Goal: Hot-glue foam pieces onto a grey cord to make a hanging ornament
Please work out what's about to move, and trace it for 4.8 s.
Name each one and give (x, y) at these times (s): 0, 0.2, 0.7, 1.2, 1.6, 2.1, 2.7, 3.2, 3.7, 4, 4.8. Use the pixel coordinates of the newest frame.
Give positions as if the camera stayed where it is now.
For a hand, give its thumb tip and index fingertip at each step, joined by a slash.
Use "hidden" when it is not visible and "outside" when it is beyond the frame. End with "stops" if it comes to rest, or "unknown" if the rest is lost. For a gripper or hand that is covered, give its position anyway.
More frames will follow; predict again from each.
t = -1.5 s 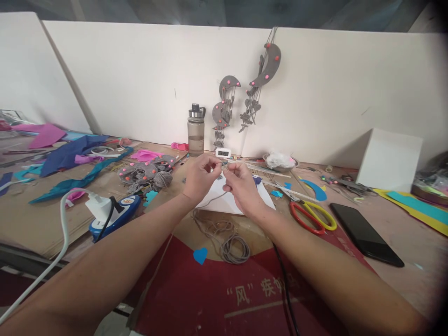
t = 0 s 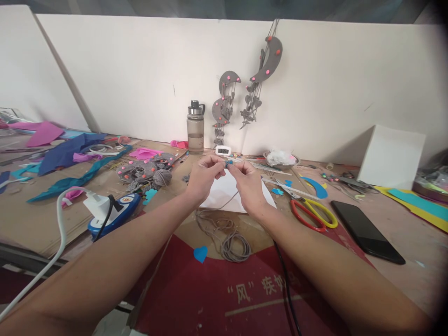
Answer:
small blue foam piece: (230, 162) (230, 163) (230, 164) (229, 167) (229, 168) (228, 175) (227, 179) stops
left hand: (226, 164)/(224, 167) (226, 164)/(224, 167) (226, 165)/(224, 167) (227, 163)/(228, 167) (228, 165)/(228, 169) (219, 165)/(220, 176) (221, 170)/(219, 180) (222, 171)/(222, 179) (226, 178)/(225, 182) (225, 178)/(225, 180) (225, 180)/(223, 183)
right hand: (230, 165)/(233, 173) (230, 165)/(233, 173) (231, 164)/(235, 164) (233, 166)/(232, 170) (231, 167)/(230, 172) (230, 174)/(230, 180) (228, 177)/(228, 182) stops

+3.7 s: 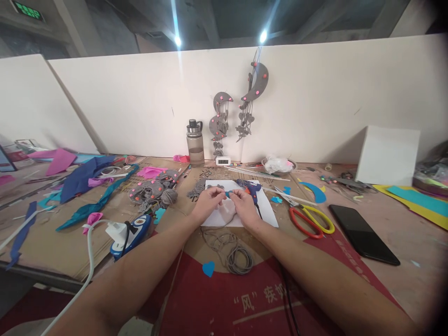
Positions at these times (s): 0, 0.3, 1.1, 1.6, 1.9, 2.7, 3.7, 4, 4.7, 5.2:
blue hot glue gun: (252, 189) (252, 189) (252, 189) (252, 189) (252, 189) (252, 189) (252, 189) (252, 189) (246, 179) (241, 170)
small blue foam piece: (227, 194) (227, 194) (227, 195) (228, 194) (228, 194) (228, 194) (206, 177) (209, 176) (223, 193) (213, 182)
left hand: (226, 194)/(227, 197) (226, 194)/(226, 195) (226, 196)/(224, 198) (228, 195)/(227, 194) (228, 194)/(226, 195) (228, 194)/(227, 193) (206, 177)/(205, 179) (210, 177)/(208, 179) (225, 192)/(222, 195) (215, 181)/(213, 183)
right hand: (230, 193)/(229, 197) (230, 193)/(229, 197) (228, 194)/(228, 198) (230, 193)/(229, 196) (229, 193)/(228, 197) (231, 193)/(230, 197) (235, 187)/(235, 196) (245, 179)/(251, 188) unknown

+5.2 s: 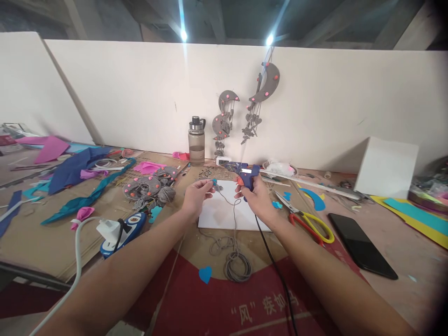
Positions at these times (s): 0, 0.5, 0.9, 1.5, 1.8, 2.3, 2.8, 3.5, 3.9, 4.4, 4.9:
blue hot glue gun: (244, 173) (237, 179) (236, 181) (234, 184) (234, 184) (234, 184) (234, 184) (250, 182) (244, 189) (253, 192) (253, 192)
small blue foam piece: (214, 183) (210, 176) (210, 177) (211, 179) (211, 179) (210, 178) (210, 178) (209, 179) (217, 181) (224, 187) (224, 194)
left hand: (216, 182)/(214, 184) (211, 178)/(209, 180) (211, 177)/(210, 180) (211, 179)/(209, 183) (211, 179)/(208, 184) (210, 178)/(208, 183) (210, 179)/(208, 183) (209, 178)/(207, 183) (217, 182)/(215, 184) (222, 187)/(222, 189) (225, 194)/(221, 196)
right hand: (242, 187)/(242, 177) (234, 189)/(235, 182) (234, 190)/(235, 187) (233, 193)/(233, 188) (232, 193)/(233, 188) (232, 193)/(233, 189) (232, 193)/(232, 187) (248, 187)/(249, 191) (246, 191)/(254, 194) (225, 194)/(229, 185) (233, 195)/(233, 192)

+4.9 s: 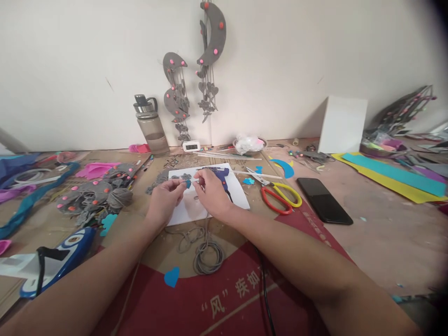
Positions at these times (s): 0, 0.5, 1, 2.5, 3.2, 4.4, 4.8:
small blue foam piece: (188, 184) (190, 185) (191, 188) (193, 190) (192, 189) (181, 183) (162, 173)
left hand: (188, 183)/(186, 186) (190, 184)/(187, 187) (192, 186)/(190, 189) (190, 191)/(190, 193) (191, 188)/(191, 191) (180, 181)/(179, 183) (165, 174)/(162, 176)
right hand: (197, 183)/(196, 180) (197, 182)/(196, 185) (196, 183)/(195, 185) (195, 187)/(194, 191) (198, 185)/(196, 188) (192, 186)/(191, 190) (178, 202)/(183, 213)

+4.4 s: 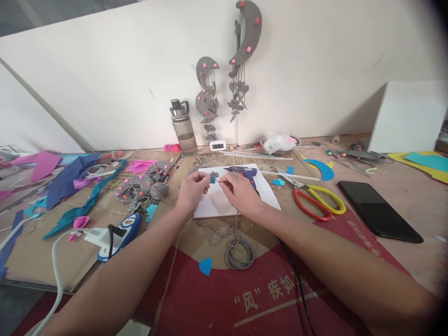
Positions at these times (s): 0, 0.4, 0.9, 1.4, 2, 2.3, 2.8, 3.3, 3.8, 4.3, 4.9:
blue hot glue gun: (248, 175) (248, 175) (248, 175) (246, 174) (233, 162) (226, 165) (223, 169) (223, 171) (223, 171) hidden hidden
small blue foam piece: (212, 180) (196, 171) (197, 167) (206, 169) (203, 171) (200, 169) (199, 169) (200, 171) (199, 170) (195, 168) (204, 170)
left hand: (211, 178)/(210, 180) (198, 171)/(195, 173) (195, 166)/(192, 169) (204, 168)/(201, 172) (201, 170)/(201, 172) (198, 168)/(197, 171) (198, 168)/(196, 172) (198, 169)/(197, 172) (197, 168)/(195, 173) (194, 167)/(192, 171) (204, 172)/(202, 171)
right hand: (223, 184)/(221, 187) (213, 198)/(217, 209) (247, 169)/(252, 172) (244, 181)/(252, 180) (229, 177)/(231, 163) (227, 181)/(225, 173) (226, 183)/(226, 177) stops

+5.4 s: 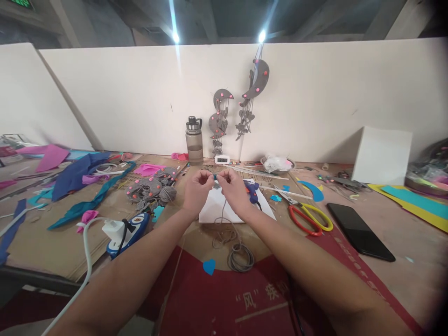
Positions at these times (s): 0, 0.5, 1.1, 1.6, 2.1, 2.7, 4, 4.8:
blue hot glue gun: (252, 189) (252, 189) (252, 189) (252, 189) (252, 189) (252, 189) (247, 186) (232, 183)
small blue foam piece: (215, 176) (216, 179) (223, 182) (218, 183) (218, 181) (219, 184) (210, 175) (208, 183)
left hand: (214, 178)/(213, 178) (214, 179)/(213, 180) (223, 181)/(222, 180) (217, 181)/(217, 183) (216, 180)/(216, 182) (220, 182)/(218, 184) (209, 175)/(207, 176) (207, 181)/(206, 183)
right hand: (218, 176)/(219, 179) (220, 179)/(222, 179) (226, 180)/(225, 182) (223, 182)/(223, 179) (223, 182)/(223, 179) (225, 184)/(223, 186) (247, 193)/(253, 194) (228, 190)/(230, 188)

